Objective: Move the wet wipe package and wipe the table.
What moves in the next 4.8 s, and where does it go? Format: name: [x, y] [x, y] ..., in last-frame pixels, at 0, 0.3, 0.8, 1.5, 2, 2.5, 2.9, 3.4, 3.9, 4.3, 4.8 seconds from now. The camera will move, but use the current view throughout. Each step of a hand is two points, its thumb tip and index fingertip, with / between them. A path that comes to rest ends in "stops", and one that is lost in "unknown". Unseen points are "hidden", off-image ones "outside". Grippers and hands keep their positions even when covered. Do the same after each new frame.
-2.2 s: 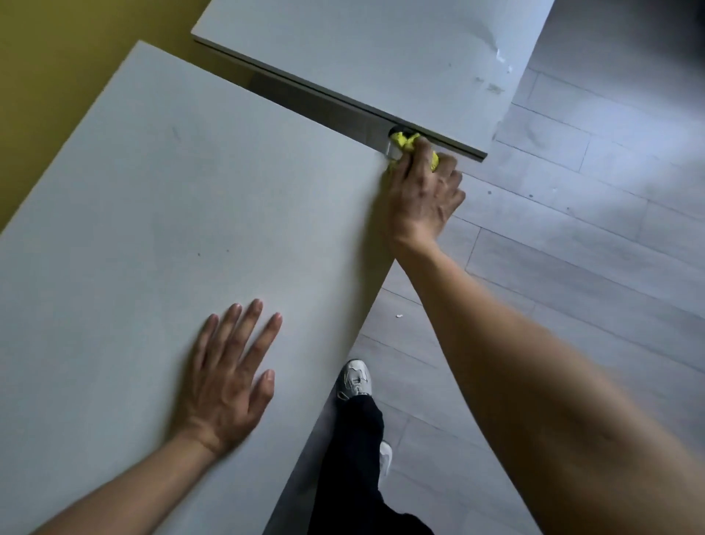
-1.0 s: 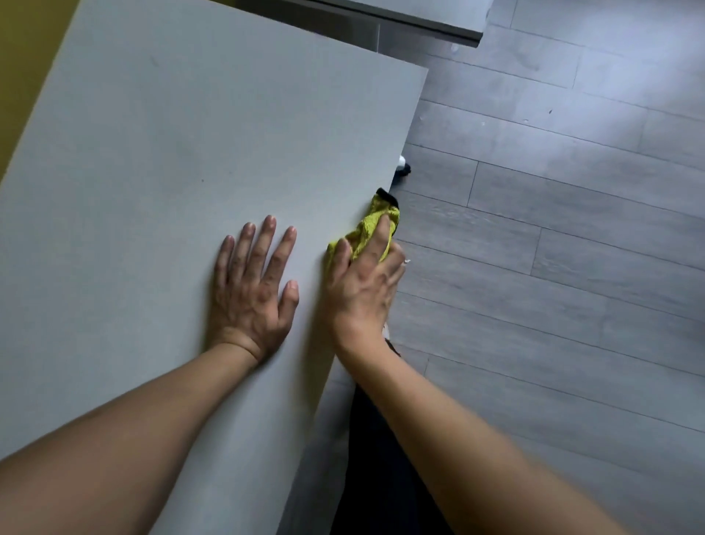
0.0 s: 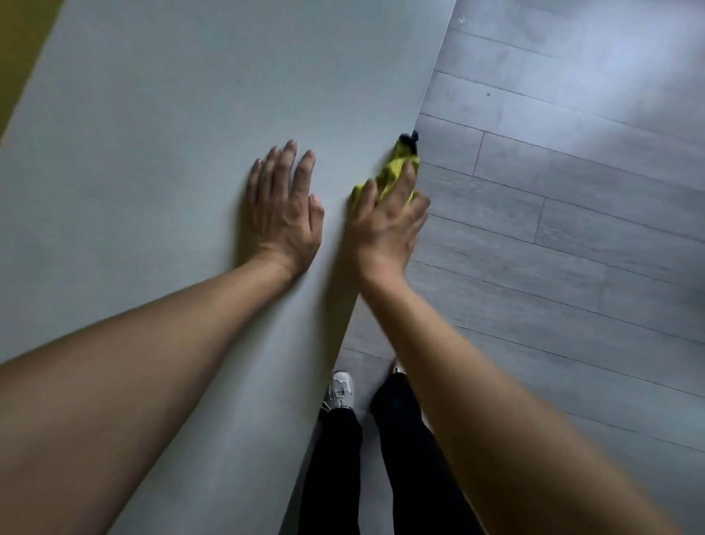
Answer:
yellow cloth with black trim: [393, 173] [409, 118] [354, 279] [322, 369] [363, 233] [335, 344] [296, 452] [301, 427] outside [275, 497] outside
left hand: [309, 197]/[303, 160] [254, 385]/[251, 337] [253, 391]/[248, 343] [254, 389]/[250, 341] [213, 511]/[214, 457] outside/[177, 521] outside/[176, 519] outside/[172, 522] outside/[172, 529] outside outside
right hand: [372, 181]/[410, 165] [392, 125]/[425, 115] [330, 288]/[372, 265] [297, 384]/[345, 351] [343, 245]/[386, 224] [305, 359]/[353, 332] [266, 471]/[317, 435] [276, 446]/[322, 413] outside/[288, 525] [251, 518]/[302, 479] outside

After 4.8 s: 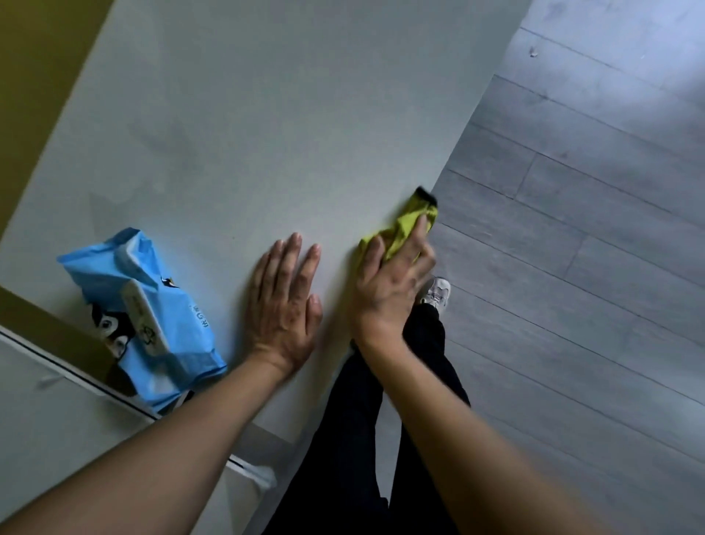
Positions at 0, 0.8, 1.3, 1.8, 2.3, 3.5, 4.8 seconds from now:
yellow cloth with black trim: [403, 225] [394, 244] [354, 326] [323, 386] [322, 433] [306, 233] [320, 159]
blue penguin wet wipe package: [143, 320] [143, 320] [143, 320] [143, 320] [143, 320] [143, 238] [90, 167]
left hand: [313, 290]/[308, 243] [312, 291]/[310, 243] [306, 293]/[309, 249] [308, 298]/[313, 249] [311, 292]/[311, 246] [238, 262]/[201, 208] [356, 293]/[309, 290]
right hand: [377, 236]/[418, 217] [369, 259]/[410, 240] [335, 338]/[376, 314] [304, 397]/[345, 372] [308, 450]/[346, 424] [282, 284]/[286, 222] [362, 206]/[311, 179]

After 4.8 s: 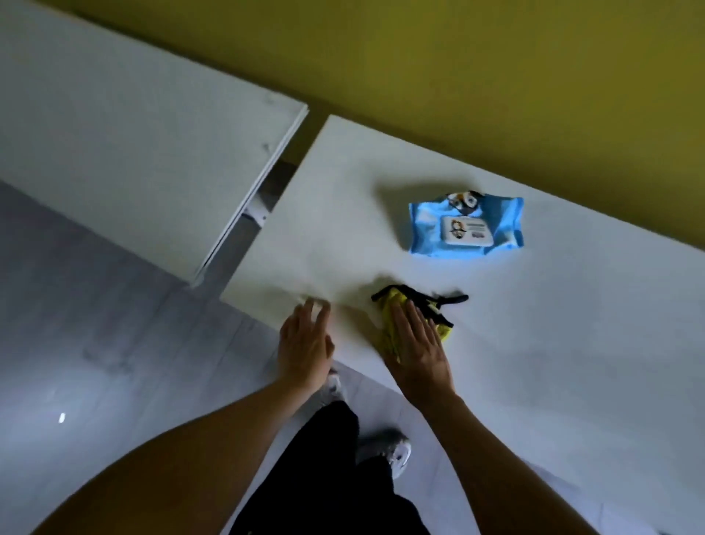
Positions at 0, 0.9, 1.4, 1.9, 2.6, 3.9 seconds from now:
yellow cloth with black trim: [412, 311] [241, 276] [257, 244] [234, 282] [256, 243] [269, 216]
left hand: [324, 340]/[325, 306] [308, 303]/[278, 293] [307, 302]/[277, 291] [307, 302]/[278, 293] [309, 301]/[279, 293] [309, 251]/[293, 233]
right hand: [384, 341]/[399, 306] [238, 275]/[229, 269] [249, 233]/[253, 229] [234, 274]/[229, 270] [252, 232]/[250, 226] [264, 208]/[264, 205]

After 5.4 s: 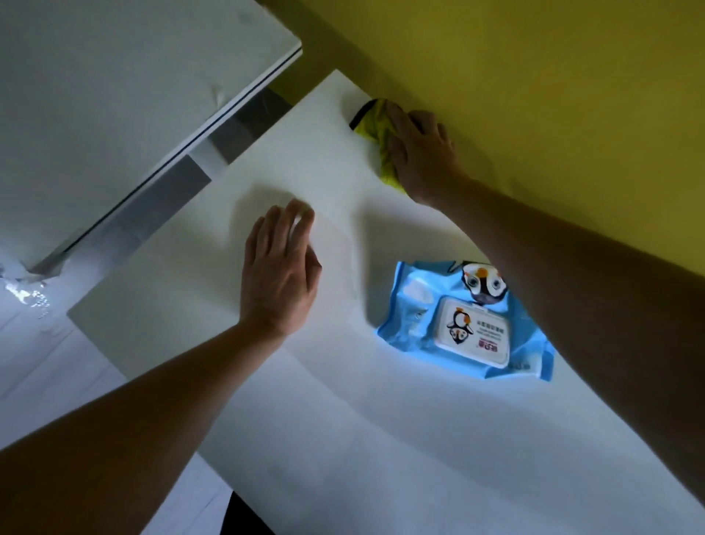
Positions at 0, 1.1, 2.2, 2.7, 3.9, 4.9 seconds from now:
yellow cloth with black trim: [381, 135] [389, 131] [363, 103] [482, 197] [489, 202] [651, 339]
left hand: [305, 251]/[302, 211] [352, 196]/[354, 172] [385, 231]/[379, 158] [388, 227]/[382, 159] [484, 334]/[475, 228] [483, 356]/[478, 249]
right hand: [393, 136]/[395, 105] [393, 141]/[403, 101] [370, 97]/[383, 90] [494, 191]/[507, 187] [501, 209]/[509, 196] [682, 353]/[680, 340]

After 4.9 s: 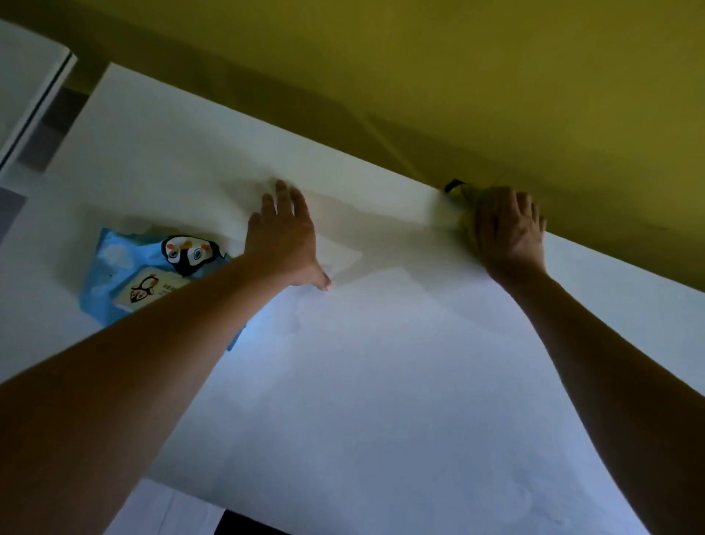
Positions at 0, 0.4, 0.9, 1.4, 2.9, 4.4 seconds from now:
yellow cloth with black trim: [469, 207] [349, 162] [449, 199] [449, 199] [494, 215] [573, 246]
left hand: [332, 276]/[292, 184] [377, 281]/[350, 227] [369, 276]/[346, 228] [369, 278]/[347, 228] [368, 278]/[354, 232] [532, 345]/[519, 289]
right hand: [486, 208]/[494, 199] [361, 163]/[369, 148] [464, 201]/[473, 192] [464, 209]/[473, 198] [507, 224]/[517, 210] [582, 263]/[590, 240]

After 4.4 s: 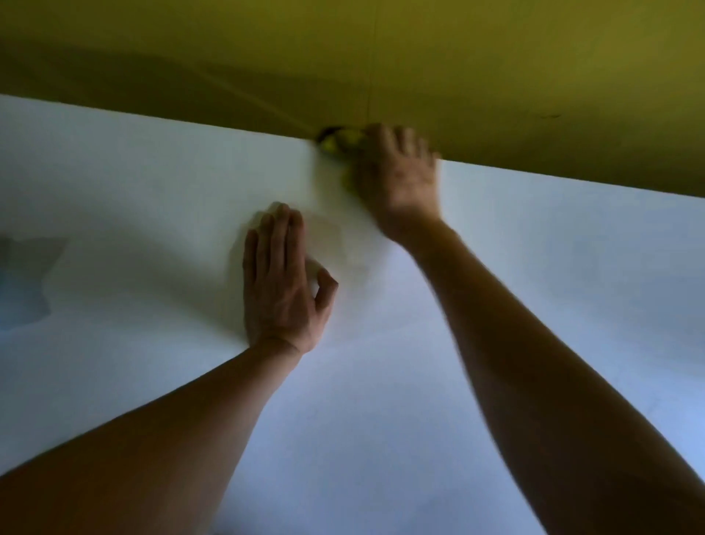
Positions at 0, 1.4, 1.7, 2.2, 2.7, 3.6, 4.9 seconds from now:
yellow cloth with black trim: [346, 151] [315, 147] [483, 160] [340, 149] [535, 176] [520, 174] [668, 187]
left hand: [320, 273]/[288, 214] [315, 268]/[288, 214] [316, 268]/[287, 213] [318, 272]/[289, 214] [443, 282]/[433, 230] [491, 293]/[465, 237] [490, 290]/[468, 235]
right hand: [354, 167]/[370, 140] [327, 152]/[339, 134] [505, 164]/[516, 157] [355, 156]/[368, 138] [564, 172]/[568, 163] [541, 181]/[538, 164] outside/[697, 188]

